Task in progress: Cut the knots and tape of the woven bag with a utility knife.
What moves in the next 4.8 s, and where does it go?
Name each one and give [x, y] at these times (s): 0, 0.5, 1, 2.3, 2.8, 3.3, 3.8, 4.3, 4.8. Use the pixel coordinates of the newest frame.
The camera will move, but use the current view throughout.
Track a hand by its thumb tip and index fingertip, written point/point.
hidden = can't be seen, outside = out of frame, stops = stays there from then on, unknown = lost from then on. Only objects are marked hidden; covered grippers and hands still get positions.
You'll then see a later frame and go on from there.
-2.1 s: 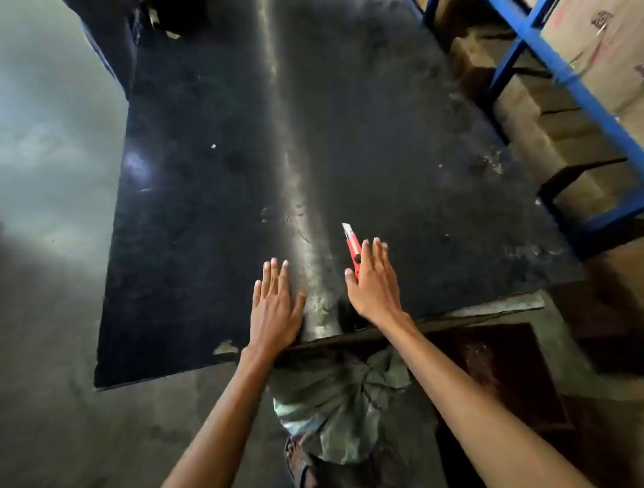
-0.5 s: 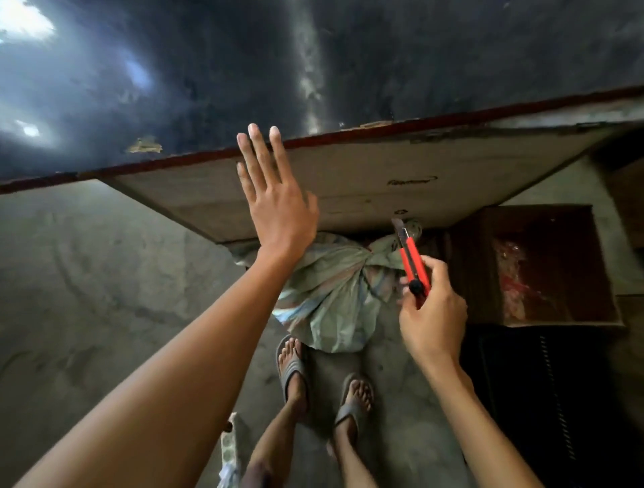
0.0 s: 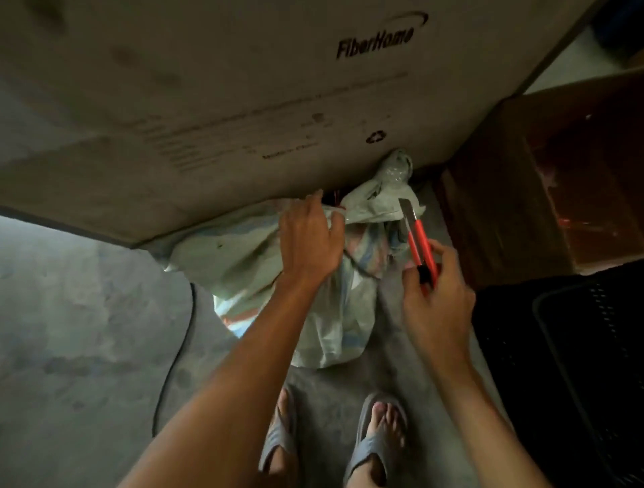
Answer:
red utility knife: [421, 250] [407, 228] [424, 305] [362, 296] [355, 314] [352, 322] [354, 325] [352, 320] [350, 325]
green striped woven bag: [302, 282] [327, 280] [329, 322] [323, 292] [321, 299] [319, 303] stops
left hand: [334, 212]/[317, 195] [367, 219]/[349, 212] [366, 266]/[330, 268] [348, 241]/[347, 235] [342, 247]/[328, 231] [338, 250]/[325, 235] [342, 251]/[328, 236] [344, 252]/[330, 240] [347, 256]/[332, 243]
right hand: [410, 261]/[418, 242] [417, 228]/[403, 222] [430, 309]/[417, 293] [364, 309]/[357, 285] [350, 322]/[346, 297] [346, 330]/[343, 301] [347, 332]/[346, 301] [341, 332]/[349, 296] [335, 335]/[351, 320]

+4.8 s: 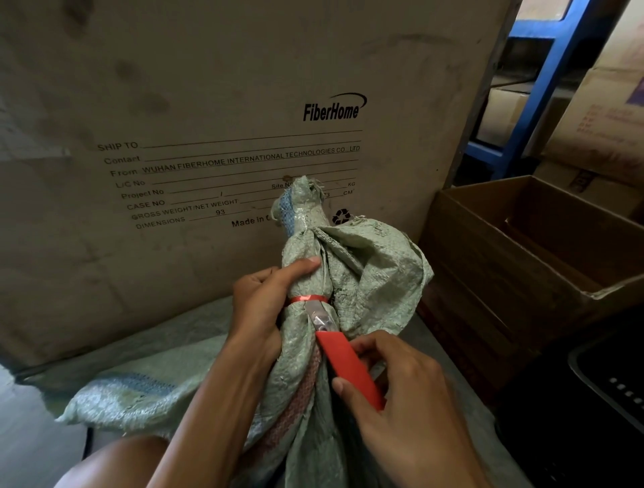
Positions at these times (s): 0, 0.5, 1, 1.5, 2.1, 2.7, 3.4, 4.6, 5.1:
red utility knife: [345, 360] [342, 366] [335, 366] [405, 299] [415, 295] [433, 290] [376, 294] [365, 303] [352, 321]
green striped woven bag: [300, 372] [303, 378] [300, 388] [323, 392] [326, 390] [322, 369] [314, 370] [319, 379] [308, 386]
left hand: [329, 263]/[309, 279] [329, 271]/[324, 272] [321, 285]/[330, 286] [332, 281]/[338, 299] [323, 244]/[345, 274] [311, 235]/[338, 248] [313, 222]/[343, 245] [309, 228]/[313, 291] [288, 231]/[285, 290]
right hand: [324, 383]/[345, 353] [319, 384]/[347, 366] [320, 368]/[337, 364] [384, 300]/[406, 281] [405, 300]/[406, 271] [447, 283]/[403, 289] [378, 308]/[352, 284] [362, 318]/[348, 279] [357, 331]/[337, 307]

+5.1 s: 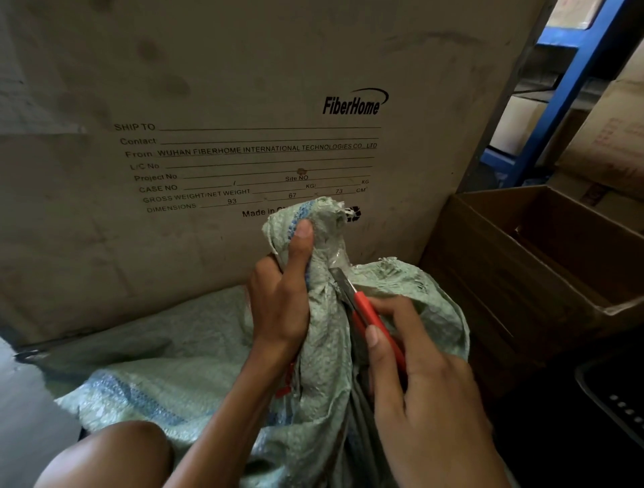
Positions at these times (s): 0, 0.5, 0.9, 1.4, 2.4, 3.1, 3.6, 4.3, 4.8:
red utility knife: [370, 320] [476, 294] [464, 305] [458, 299] [476, 309] [451, 308] [412, 319] [393, 314] [382, 326]
green striped woven bag: [317, 382] [328, 390] [365, 407] [339, 405] [333, 397] [313, 419] [301, 417] [298, 398] [305, 400]
left hand: [305, 224]/[297, 283] [336, 234]/[354, 269] [380, 261]/[389, 298] [343, 259]/[350, 309] [358, 287]/[372, 298] [368, 310]/[331, 282] [343, 271]/[335, 308] [323, 257]/[329, 271] [323, 254]/[336, 272]
right hand: [376, 330]/[355, 305] [466, 293]/[435, 277] [413, 298]/[428, 292] [414, 310]/[410, 290] [411, 305]/[447, 291] [397, 300]/[416, 287] [353, 329]/[389, 314] [381, 311]/[362, 316] [374, 326]/[361, 295]

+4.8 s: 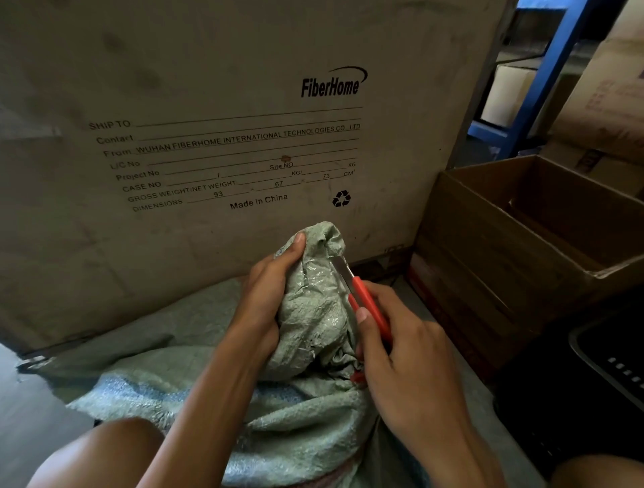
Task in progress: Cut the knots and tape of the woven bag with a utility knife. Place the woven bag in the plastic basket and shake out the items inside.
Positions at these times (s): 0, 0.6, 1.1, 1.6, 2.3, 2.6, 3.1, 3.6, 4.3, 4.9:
red utility knife: [368, 304] [366, 302] [369, 331] [467, 294] [449, 300] [433, 303] [396, 298] [432, 308] [411, 446] hidden
green striped woven bag: [302, 382] [303, 385] [299, 386] [325, 389] [332, 392] [322, 394] [316, 398] [316, 409] [317, 456] [294, 401]
left hand: [310, 239]/[326, 256] [312, 237]/[321, 251] [303, 236]/[310, 252] [330, 251]/[352, 271] [354, 301]/[363, 295] [314, 294]/[337, 293] [296, 243]/[319, 270] [317, 291]/[314, 259] [344, 326]/[351, 291] [289, 267]/[286, 249]
right hand: [361, 305]/[347, 275] [359, 306]/[351, 267] [362, 331]/[351, 298] [410, 294]/[420, 291] [386, 298]/[409, 286] [385, 305]/[394, 289] [345, 312]/[369, 288] [432, 308]/[416, 313] [419, 458]/[427, 446] [328, 279]/[315, 288]

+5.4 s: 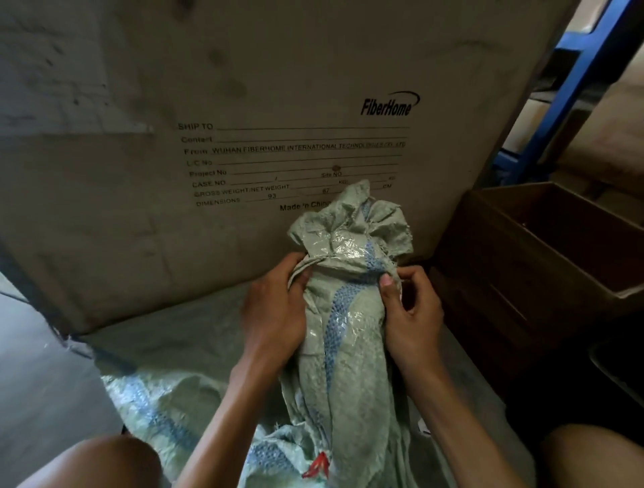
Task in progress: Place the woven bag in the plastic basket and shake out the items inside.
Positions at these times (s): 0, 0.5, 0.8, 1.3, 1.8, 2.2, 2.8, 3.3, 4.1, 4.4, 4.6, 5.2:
green striped woven bag: [332, 377] [342, 370] [350, 366] [359, 366] [357, 366] [352, 365] [361, 366] [361, 367] [348, 347] [355, 367] [357, 370] [349, 379]
left hand: [305, 265]/[312, 252] [312, 248]/[315, 267] [317, 241]/[312, 268] [341, 275]/[326, 277] [350, 273]/[328, 276] [332, 270]/[305, 276] [344, 268]/[321, 272] [364, 277]/[346, 275] [258, 250]/[249, 258] [323, 232]/[310, 235] [368, 302]/[337, 250] [312, 273]/[305, 247]
right hand: [381, 275]/[384, 282] [386, 253]/[408, 285] [397, 262]/[417, 291] [402, 277]/[416, 266] [371, 298]/[386, 298] [391, 290]/[396, 295] [400, 295]/[413, 299] [395, 284]/[406, 302] [525, 267]/[520, 267] [456, 271]/[446, 277] [454, 279]/[444, 273] [409, 316]/[399, 324]

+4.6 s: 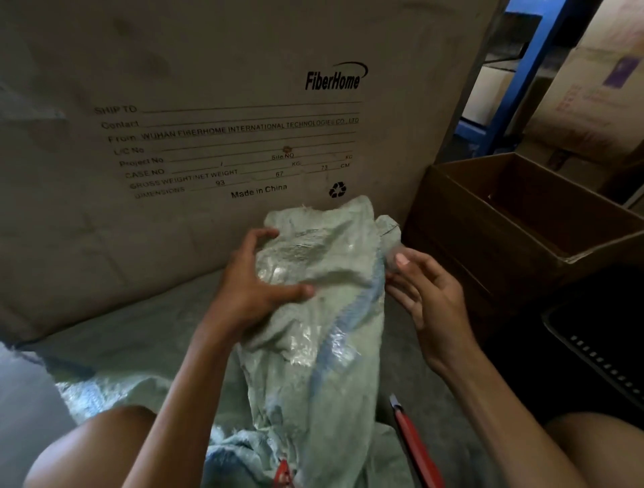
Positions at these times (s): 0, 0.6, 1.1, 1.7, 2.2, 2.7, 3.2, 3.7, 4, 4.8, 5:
green striped woven bag: [307, 357] [306, 365] [327, 360] [331, 352] [333, 366] [331, 381] [315, 362] [287, 309] outside hidden hidden
left hand: [318, 288]/[286, 236] [264, 261]/[255, 234] [257, 261]/[223, 230] [233, 245]/[239, 253] [319, 236]/[289, 250] [280, 266]/[245, 290] [327, 303]/[326, 293] [326, 309]/[305, 317] unknown
right hand: [398, 258]/[393, 252] [364, 297]/[358, 306] [397, 273]/[387, 277] [435, 251]/[417, 262] [381, 300]/[424, 253] [397, 287]/[433, 284] [352, 317]/[389, 284] [345, 311]/[365, 307] outside/[433, 77] unknown

